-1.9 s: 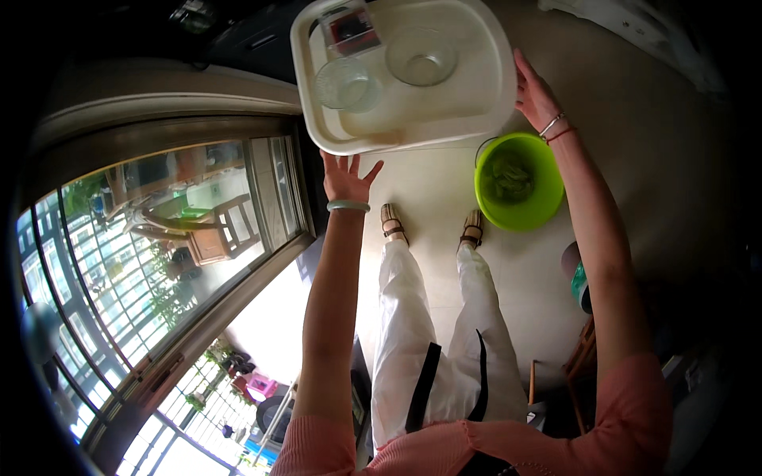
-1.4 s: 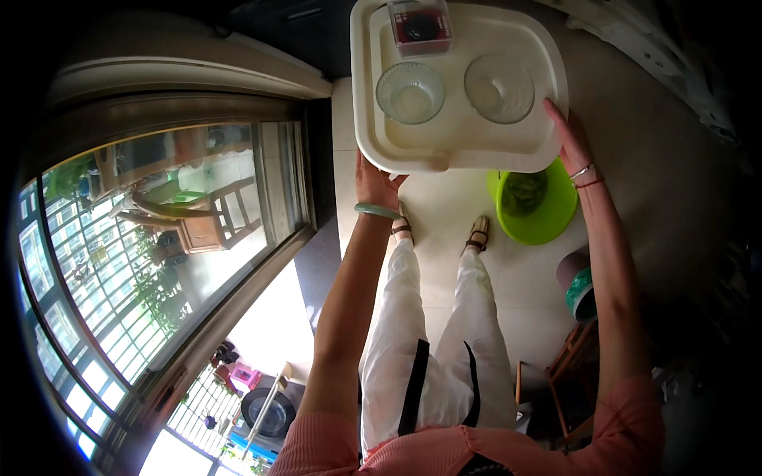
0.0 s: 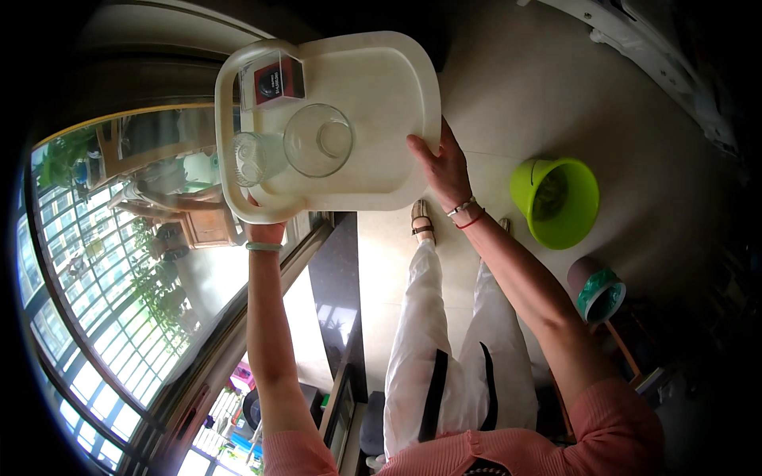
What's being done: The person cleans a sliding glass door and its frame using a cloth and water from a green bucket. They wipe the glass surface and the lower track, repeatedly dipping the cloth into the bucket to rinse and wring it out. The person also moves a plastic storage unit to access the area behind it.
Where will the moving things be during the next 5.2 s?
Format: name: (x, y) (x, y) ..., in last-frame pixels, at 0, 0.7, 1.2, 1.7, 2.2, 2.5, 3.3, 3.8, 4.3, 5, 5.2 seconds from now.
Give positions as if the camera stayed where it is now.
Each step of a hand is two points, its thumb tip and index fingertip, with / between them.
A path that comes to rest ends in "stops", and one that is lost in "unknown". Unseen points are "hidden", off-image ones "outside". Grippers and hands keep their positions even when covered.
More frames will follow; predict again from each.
white plastic drawer unit: (330, 129) (307, 124) (295, 128) (295, 128) (280, 135) (287, 137) (305, 130) stops
grey and green cleaning cloth: (549, 198) (549, 198) (549, 198) (549, 198) (549, 198) (549, 198) (536, 191) (535, 201) (541, 205) (531, 198) (530, 203)
left hand: (252, 188)/(266, 174) (227, 175)/(242, 163) (347, 214)/(346, 208) (447, 170)/(443, 155) (403, 153)/(404, 139) (406, 151)/(409, 135) (541, 213)/(533, 205) (527, 187)/(529, 184) (534, 200)/(539, 198) (536, 200)/(522, 186) (529, 189)/(519, 189)
right hand: (410, 139)/(430, 106) (377, 130)/(410, 104) (503, 189)/(497, 183) (563, 215)/(557, 217) (445, 134)/(428, 131) (431, 123)/(415, 124) (522, 195)/(525, 180) (543, 213)/(546, 200) (542, 204)/(545, 202) (534, 193)/(536, 189) (536, 199)/(537, 193)

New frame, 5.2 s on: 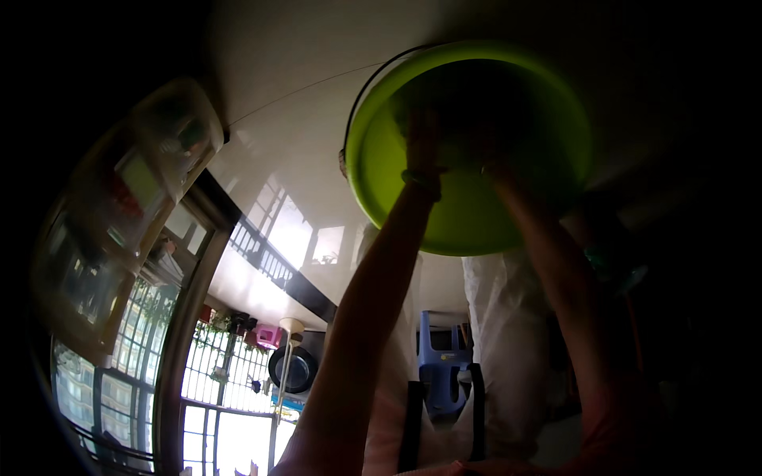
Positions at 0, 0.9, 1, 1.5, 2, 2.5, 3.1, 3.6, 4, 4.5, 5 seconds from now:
grey and green cleaning cloth: (452, 131) (453, 157) (448, 147) (458, 134) (436, 169) (450, 150) (445, 116) (436, 171) (457, 144) (438, 120) (464, 184)
left hand: (432, 114)/(426, 108) (432, 148)/(431, 133) (449, 146)/(434, 121) (426, 111)/(420, 102) (418, 143)/(443, 133) (422, 125)/(428, 120) (430, 116)/(407, 100) (424, 151)/(448, 145) (437, 131)/(434, 117) (444, 135)/(418, 121) (446, 170)/(448, 151)
right hand: (459, 126)/(462, 111) (443, 137)/(446, 130) (472, 120)/(476, 116) (457, 119)/(457, 103) (398, 217)/(415, 190) (453, 128)/(458, 124) (447, 135)/(453, 114) (399, 204)/(419, 191) (466, 121)/(472, 121) (463, 113)/(469, 100) (500, 190)/(515, 157)

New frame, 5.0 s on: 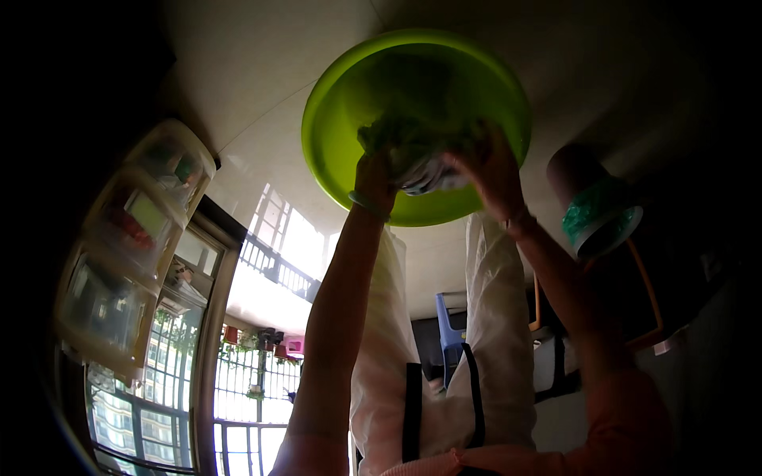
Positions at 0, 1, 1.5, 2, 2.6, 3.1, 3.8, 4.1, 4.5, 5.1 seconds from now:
grey and green cleaning cloth: (419, 159) (426, 176) (417, 166) (419, 158) (419, 178) (434, 174) (411, 204) (426, 228) (430, 223) (418, 183)
left hand: (404, 152)/(405, 136) (424, 167)/(434, 165) (387, 137)/(429, 141) (412, 143)/(403, 132) (446, 204)/(461, 197) (447, 170)/(444, 158) (458, 260)/(474, 260) (464, 270)/(473, 263) (456, 241)/(466, 231) (463, 214)/(471, 206)
right hand: (447, 156)/(457, 125) (418, 106)/(404, 95) (437, 137)/(432, 116) (457, 139)/(448, 139) (407, 158)/(392, 172) (450, 131)/(414, 129) (385, 173)/(404, 191) (368, 206)/(407, 216) (378, 198)/(396, 210) (386, 149)/(399, 162)

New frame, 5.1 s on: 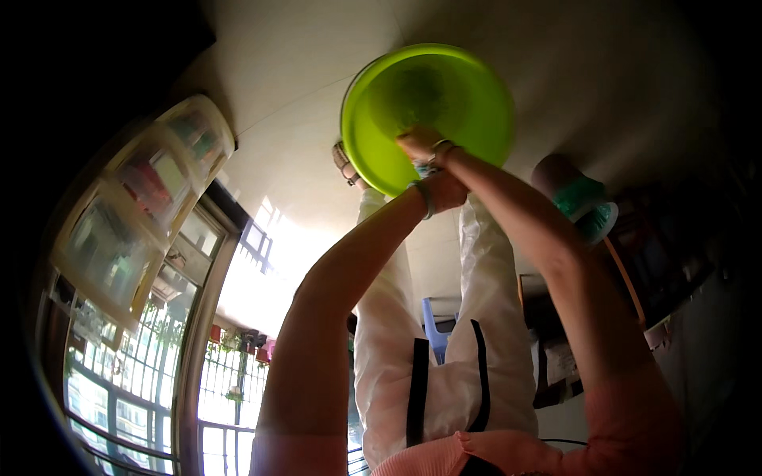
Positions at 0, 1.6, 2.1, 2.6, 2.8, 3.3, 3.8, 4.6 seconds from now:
grey and green cleaning cloth: (425, 169) (495, 347) outside outside outside outside outside outside
left hand: (461, 197)/(467, 193) (456, 337)/(480, 293) outside outside outside outside outside outside
right hand: (404, 138)/(412, 151) (501, 383)/(514, 346) unknown

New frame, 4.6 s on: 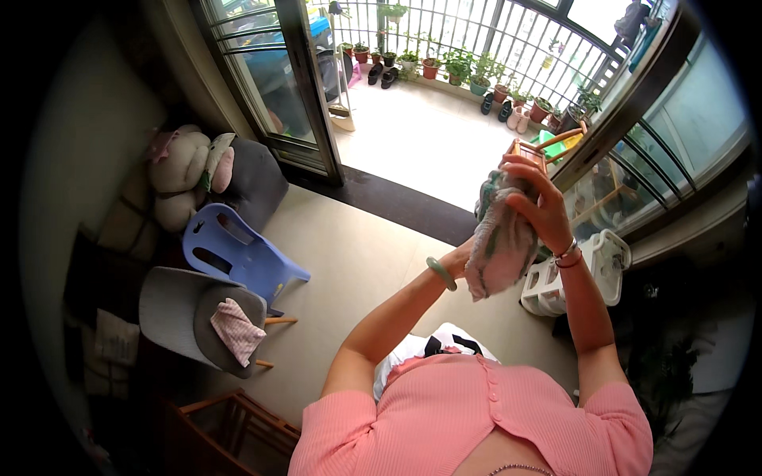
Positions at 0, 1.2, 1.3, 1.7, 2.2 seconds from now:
grey and green cleaning cloth: (502, 234) (517, 96) (511, 88) (500, 68) (493, 53)
left hand: (512, 250)/(522, 232) (487, 117)/(490, 102) (482, 96)/(488, 86) (472, 60)/(486, 79) (477, 39)/(481, 37)
right hand: (514, 194)/(513, 171) (555, 96)/(540, 88) (554, 90)/(540, 83) (517, 60)/(516, 55) (512, 61)/(514, 65)

